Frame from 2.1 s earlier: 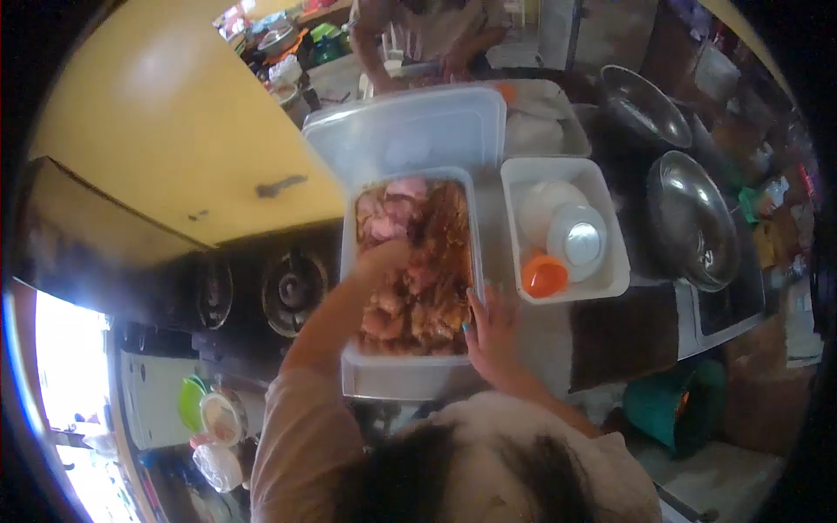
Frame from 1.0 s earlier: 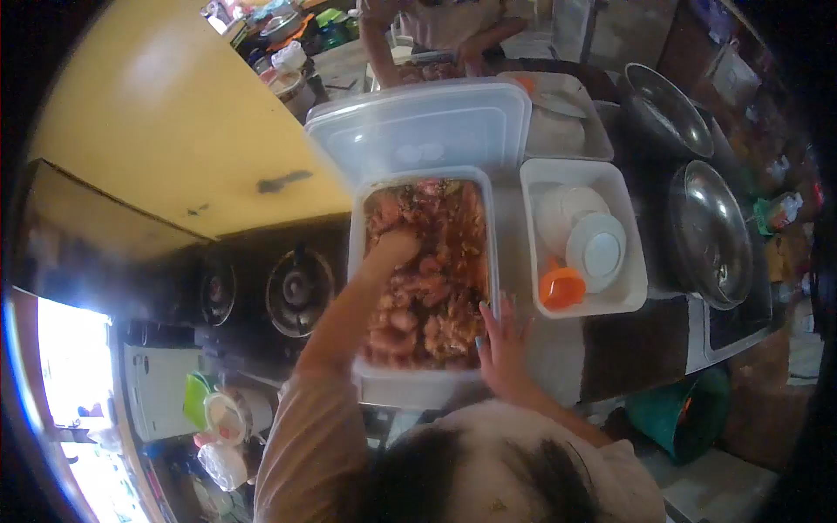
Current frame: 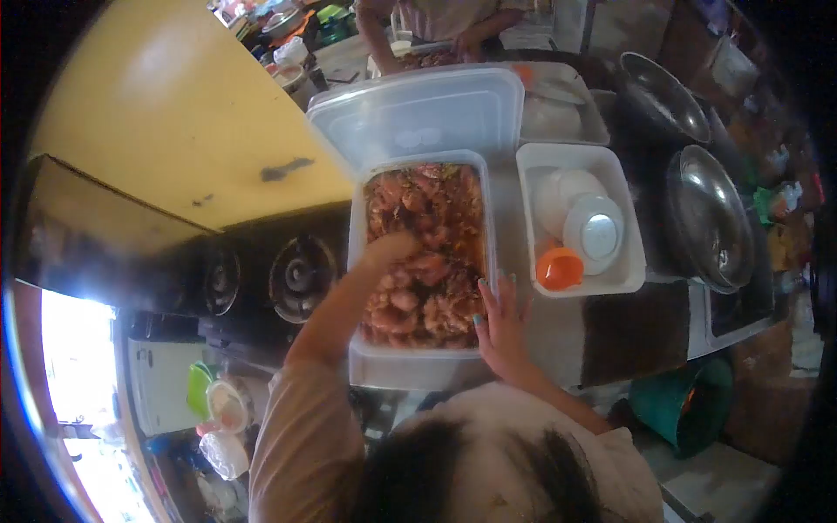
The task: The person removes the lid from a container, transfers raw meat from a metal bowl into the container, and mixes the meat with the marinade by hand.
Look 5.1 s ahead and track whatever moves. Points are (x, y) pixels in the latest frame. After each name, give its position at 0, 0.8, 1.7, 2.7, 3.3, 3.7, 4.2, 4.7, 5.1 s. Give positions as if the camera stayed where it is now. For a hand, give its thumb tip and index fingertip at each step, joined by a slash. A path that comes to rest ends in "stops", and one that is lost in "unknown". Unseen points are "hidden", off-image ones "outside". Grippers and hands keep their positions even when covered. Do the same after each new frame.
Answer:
left hand: (415, 256)/(414, 246) (410, 291)/(422, 265) (421, 253)/(416, 247) (428, 213)/(426, 187) (401, 246)/(411, 226) (409, 327)/(413, 283) (407, 255)/(404, 246) (423, 275)/(420, 276) (408, 230)/(409, 214)

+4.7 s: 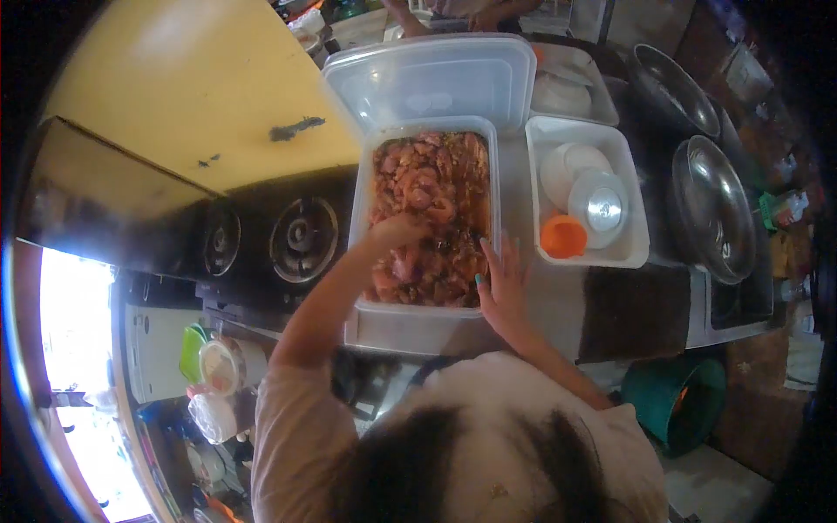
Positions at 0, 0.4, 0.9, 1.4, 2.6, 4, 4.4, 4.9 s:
left hand: (427, 232)/(424, 235) (415, 185)/(417, 171) (451, 177)/(451, 148) (421, 160)/(422, 149) (410, 249)/(417, 213) (400, 279)/(412, 264) (399, 281)/(399, 269) (413, 227)/(408, 222)

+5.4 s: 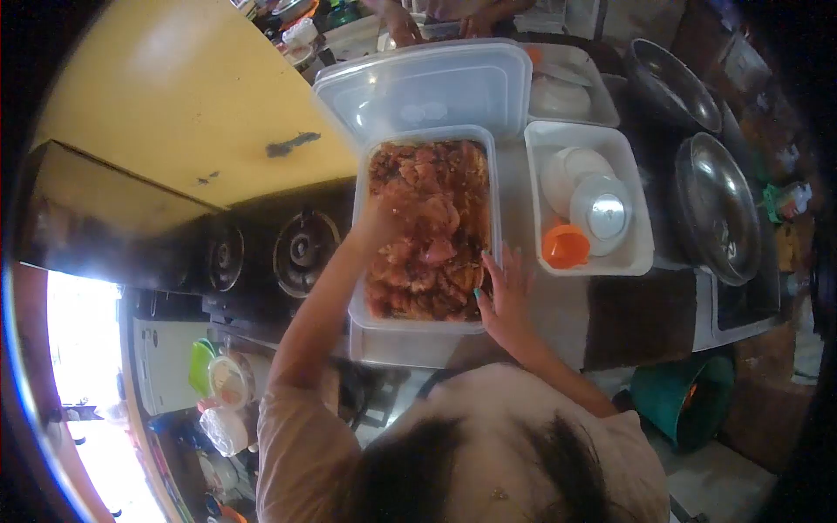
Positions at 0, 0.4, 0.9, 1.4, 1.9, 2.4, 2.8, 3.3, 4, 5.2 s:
left hand: (409, 220)/(415, 206) (449, 236)/(446, 209) (427, 190)/(422, 169) (421, 193)/(416, 185) (416, 278)/(434, 249) (422, 244)/(421, 229) (426, 218)/(426, 220) (424, 252)/(425, 250) (414, 281)/(423, 256) (410, 281)/(415, 258)

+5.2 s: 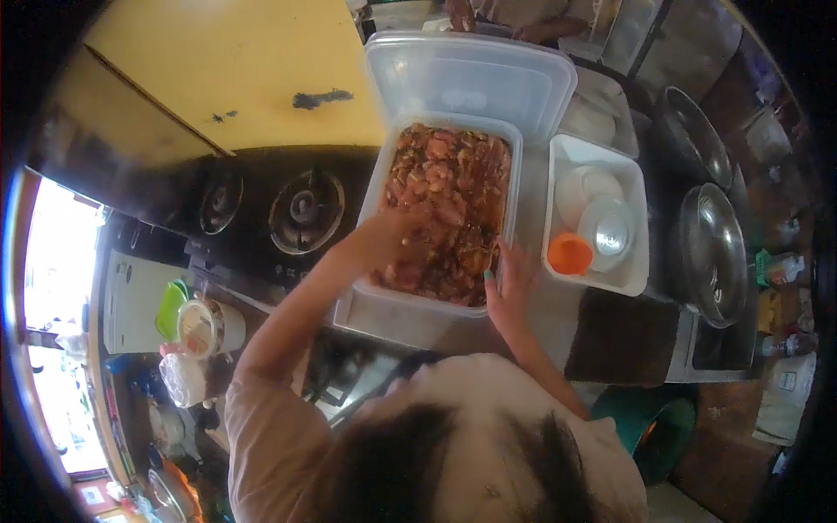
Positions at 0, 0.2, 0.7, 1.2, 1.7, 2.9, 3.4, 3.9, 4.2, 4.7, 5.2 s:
left hand: (423, 251)/(432, 229) (461, 278)/(470, 271) (426, 286)/(431, 277) (399, 271)/(410, 236) (426, 273)/(431, 263) (451, 200)/(457, 185) (433, 234)/(445, 217) (434, 223)/(446, 198) (440, 205)/(435, 196) (448, 200)/(430, 202) (445, 260)/(444, 222)

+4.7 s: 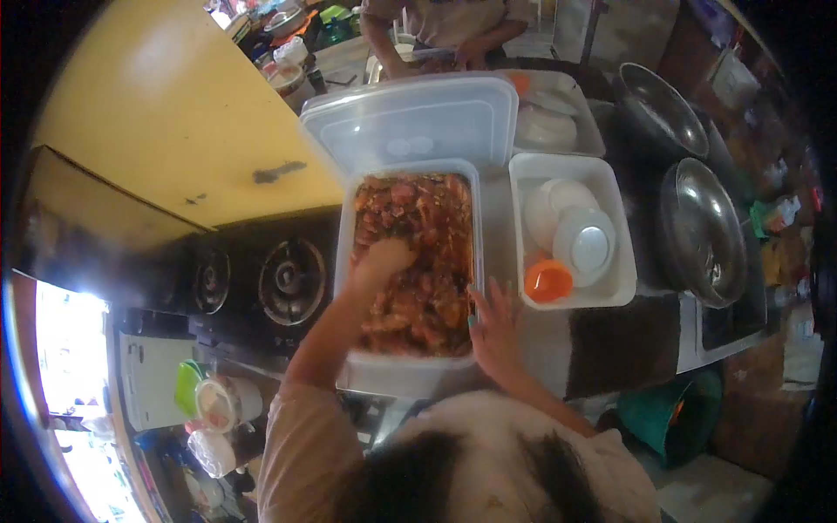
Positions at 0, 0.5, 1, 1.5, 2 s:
left hand: (417, 252)/(402, 255) (421, 319)/(413, 281) (412, 291)/(422, 257) (408, 244)/(407, 231) (406, 263)/(403, 258)

